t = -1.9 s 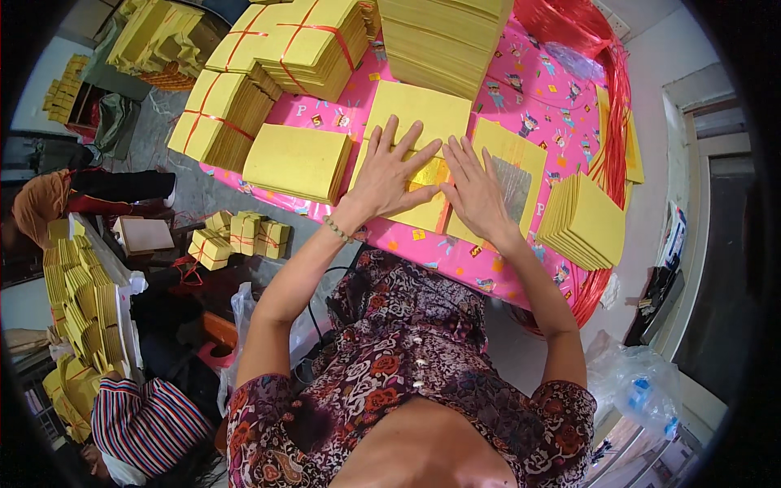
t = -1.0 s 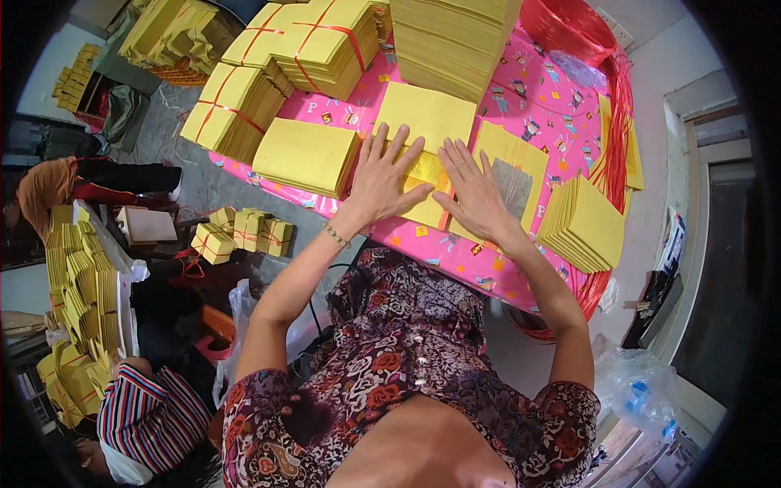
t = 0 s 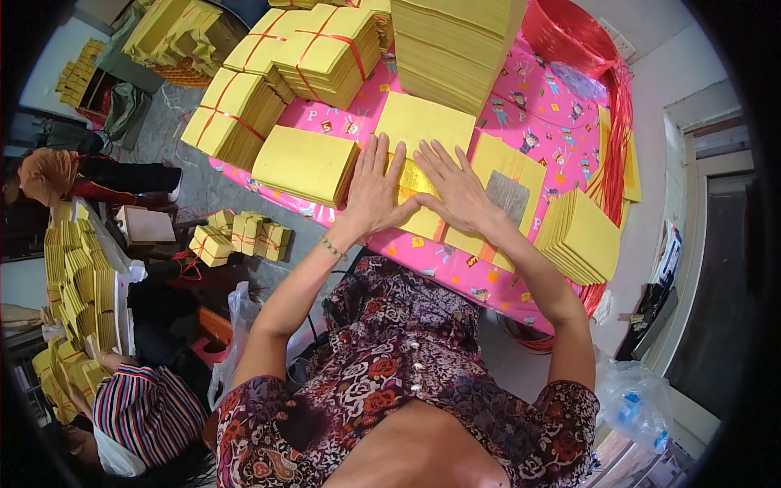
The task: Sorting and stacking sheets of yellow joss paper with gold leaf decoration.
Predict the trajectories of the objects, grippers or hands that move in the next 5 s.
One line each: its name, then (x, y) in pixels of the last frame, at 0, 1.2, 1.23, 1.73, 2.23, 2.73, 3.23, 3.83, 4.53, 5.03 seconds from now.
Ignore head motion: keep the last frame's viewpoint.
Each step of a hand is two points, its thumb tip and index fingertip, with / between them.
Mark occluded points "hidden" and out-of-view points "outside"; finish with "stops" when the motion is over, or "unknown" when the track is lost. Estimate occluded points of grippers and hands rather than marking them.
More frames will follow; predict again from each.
bunch of yellow gold-leaf joss paper sheets: (425, 128) (383, 100) (379, 100) (305, 147) (310, 153) (314, 153) (304, 161) stops
bunch of yellow gold-leaf joss paper sheets: hidden (402, 182) (402, 182) (402, 182) (402, 182) (402, 182) (402, 182) (418, 160) stops
left hand: (419, 196)/(400, 143) (356, 111)/(328, 83) (348, 114)/(323, 86) (277, 156)/(264, 140) (284, 164)/(267, 153) (287, 164)/(263, 151) (335, 195)/(325, 167) (388, 223)/(399, 201) (395, 223)/(406, 201) (410, 217)/(384, 166)
right hand: (414, 199)/(419, 153) (420, 133)/(434, 99) (420, 126)/(434, 92) (349, 126)/(347, 111) (346, 136)/(345, 127) (357, 135)/(357, 120) (414, 251)/(416, 214) (423, 235)/(430, 199) (439, 238)/(444, 207) (434, 237)/(464, 186)

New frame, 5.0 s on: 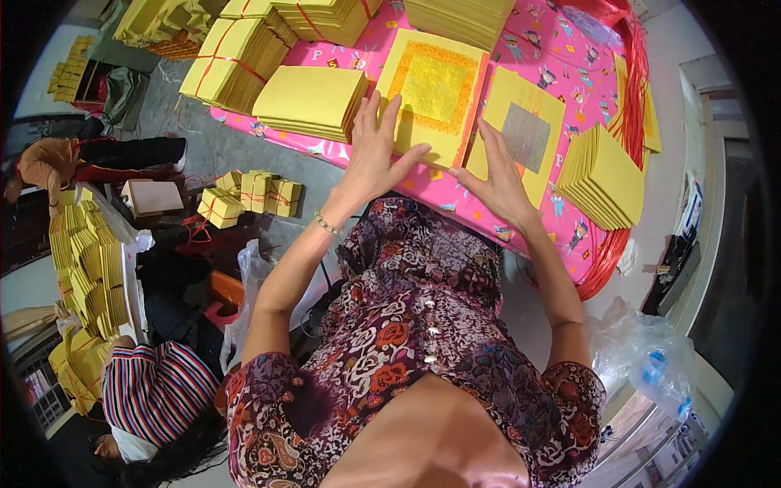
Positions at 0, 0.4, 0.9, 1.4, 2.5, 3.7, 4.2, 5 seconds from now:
bunch of yellow gold-leaf joss paper sheets: (431, 90) (432, 90) (434, 90) (430, 91) (431, 88) (432, 89) (432, 86) (435, 62)
left hand: (426, 150)/(396, 98) (418, 132)/(385, 92) (421, 158)/(418, 112) (414, 162)/(424, 138) (414, 154)/(422, 144) (416, 154)/(420, 144) (418, 151)/(421, 141) (444, 128)/(458, 82)

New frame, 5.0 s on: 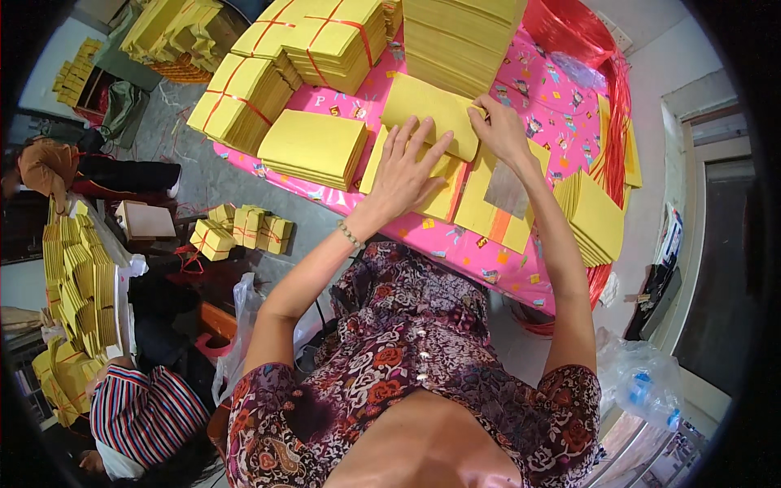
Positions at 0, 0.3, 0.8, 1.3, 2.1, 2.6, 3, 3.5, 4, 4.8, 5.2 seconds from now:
left hand: (437, 178)/(452, 136) (446, 170)/(448, 127) (448, 167)/(448, 125) (445, 172)/(438, 131) (441, 176)/(436, 134) (440, 181)/(434, 138) (439, 180)/(435, 137) (438, 181)/(436, 137) (428, 180)/(415, 130) (427, 180)/(415, 131) (424, 155)/(410, 118)
right hand: (469, 111)/(475, 107) (466, 103)/(471, 99) (430, 94)/(430, 89) (429, 94)/(430, 90) (429, 95)/(430, 89) (427, 96)/(429, 89) (446, 162)/(443, 133) (439, 191)/(443, 145) (433, 190)/(442, 142) (429, 185)/(436, 140) (449, 151)/(448, 135)

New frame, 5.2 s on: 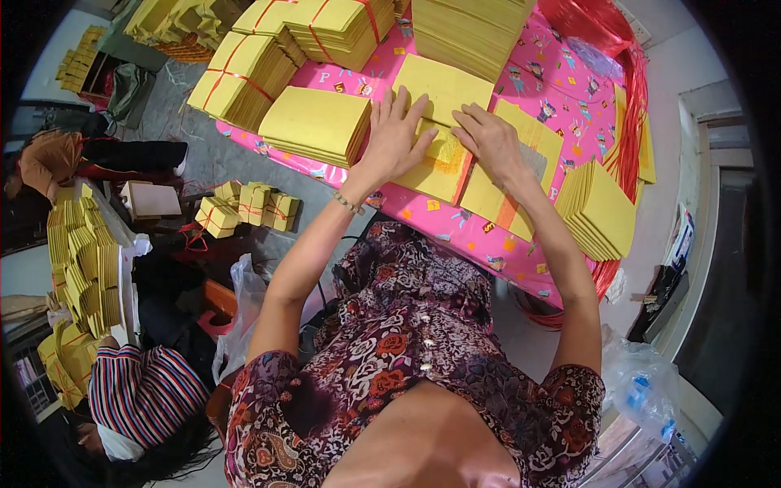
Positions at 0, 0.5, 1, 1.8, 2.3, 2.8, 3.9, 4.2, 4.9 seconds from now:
bunch of yellow gold-leaf joss paper sheets: (442, 91) (434, 83) (332, 98) (320, 119) (321, 120) (316, 116) stops
left hand: (434, 134)/(420, 96) (421, 87)/(380, 55) (306, 108)/(282, 86) (299, 126)/(275, 113) (299, 130)/(276, 114) (292, 119)/(275, 102) (430, 187)/(431, 180) (431, 185)/(431, 179) (430, 180)/(428, 174)
right hand: (459, 132)/(459, 115) (455, 127)/(460, 107) (366, 75)/(369, 67) (340, 99)/(347, 86) (346, 100)/(353, 84) (458, 159)/(456, 149) (460, 184)/(462, 185) (459, 183)/(461, 185) (445, 193)/(457, 176)

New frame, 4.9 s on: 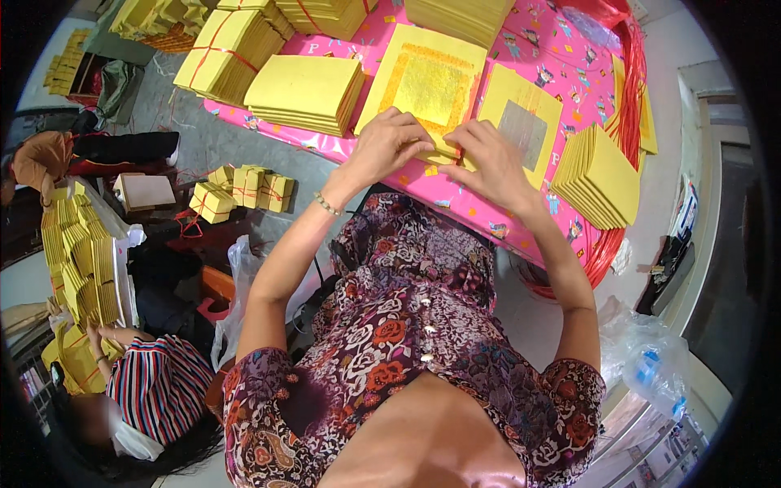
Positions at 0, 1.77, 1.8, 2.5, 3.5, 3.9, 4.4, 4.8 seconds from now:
bunch of yellow gold-leaf joss paper sheets: (427, 88) (437, 68) stops
left hand: (426, 149)/(424, 143) (458, 111)/(449, 70) (457, 111)/(448, 69) (442, 104)/(437, 72) (447, 127)/(444, 90) (444, 125)/(443, 85) unknown
right hand: (444, 161)/(455, 143) (433, 42)/(432, 38) (433, 42)/(432, 38) (433, 46)/(432, 38) (433, 56)/(434, 40) (462, 99)/(478, 106) (461, 102)/(474, 113) (437, 137)/(450, 89)

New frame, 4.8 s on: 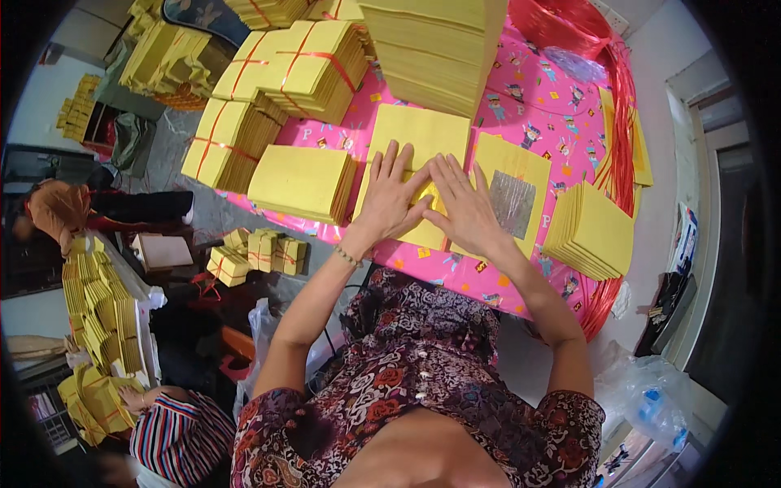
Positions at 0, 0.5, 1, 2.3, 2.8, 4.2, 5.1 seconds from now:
bunch of yellow gold-leaf joss paper sheets: (419, 139) (419, 138) (419, 136) (421, 135) (416, 134) (305, 177) (305, 170)
left hand: (431, 197)/(432, 161) (421, 199)/(413, 154) (421, 197)/(412, 152) (416, 183)/(406, 145) (408, 135)/(349, 109) (288, 185)/(264, 172) (280, 183)/(266, 167)
right hand: (427, 212)/(436, 163) (421, 220)/(438, 163) (413, 220)/(429, 158) (437, 181)/(436, 155) (440, 170)/(440, 157) (335, 153)/(336, 144) (403, 170)/(404, 158)

